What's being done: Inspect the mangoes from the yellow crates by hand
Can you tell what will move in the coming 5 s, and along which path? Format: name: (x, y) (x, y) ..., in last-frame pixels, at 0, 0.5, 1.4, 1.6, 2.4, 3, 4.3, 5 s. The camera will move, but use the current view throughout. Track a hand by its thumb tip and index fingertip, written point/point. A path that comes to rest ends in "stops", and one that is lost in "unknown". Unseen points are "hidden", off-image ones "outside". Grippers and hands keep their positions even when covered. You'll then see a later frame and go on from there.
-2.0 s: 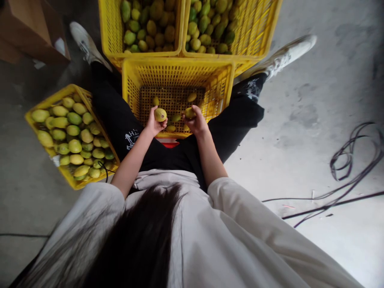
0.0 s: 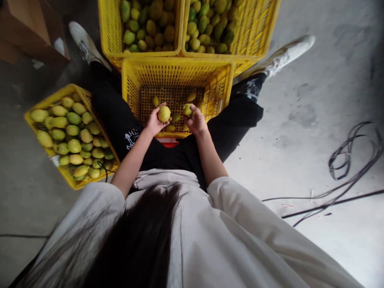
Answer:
left hand: (161, 101)/(166, 103) (167, 107)/(167, 107) (166, 104)/(168, 108) (162, 101)/(167, 108) (159, 104)/(163, 103) (156, 102)/(160, 102) stops

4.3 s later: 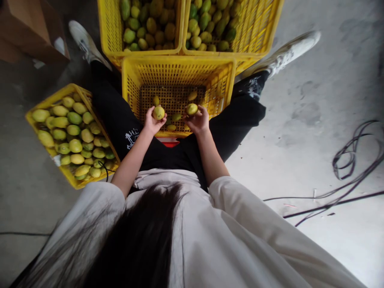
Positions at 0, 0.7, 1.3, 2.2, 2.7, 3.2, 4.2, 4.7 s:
right hand: (197, 99)/(192, 104) (195, 101)/(192, 101) (198, 97)/(193, 103) (197, 98)/(193, 101) (202, 100)/(198, 104) (199, 100)/(196, 102) (198, 97)/(192, 103) (190, 102)/(191, 105)

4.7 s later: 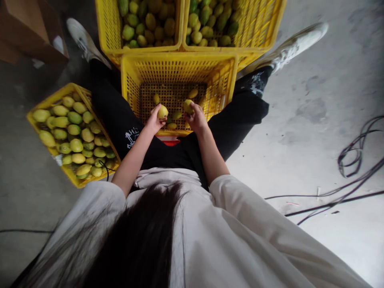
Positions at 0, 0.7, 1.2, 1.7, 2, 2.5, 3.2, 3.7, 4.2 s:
left hand: (157, 97)/(165, 105) (159, 99)/(163, 105) (153, 105)/(159, 105) (157, 99)/(161, 102) (159, 103)/(164, 103) (158, 99)/(160, 104) (159, 101)/(161, 102) (156, 102)/(158, 102) (153, 102)/(158, 103)
right hand: (190, 100)/(191, 103) (197, 95)/(193, 104) (198, 96)/(193, 96) (201, 94)/(191, 99) (200, 95)/(194, 102) (192, 99)/(189, 100) stops

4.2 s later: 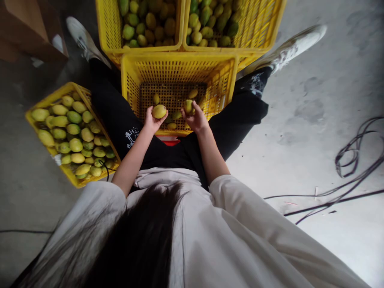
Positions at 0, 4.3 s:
right hand: (191, 98)/(190, 102) (165, 125)/(170, 123)

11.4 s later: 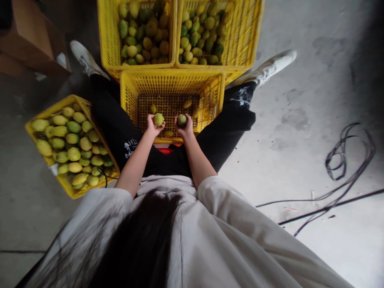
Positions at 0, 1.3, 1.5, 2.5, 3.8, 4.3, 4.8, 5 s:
left hand: (154, 113)/(161, 112) (149, 115)/(155, 111) (150, 113)/(157, 110) (151, 108)/(156, 112) (153, 108)/(155, 104) (156, 110)/(160, 109) (158, 110)/(159, 109) (158, 110)/(157, 109)

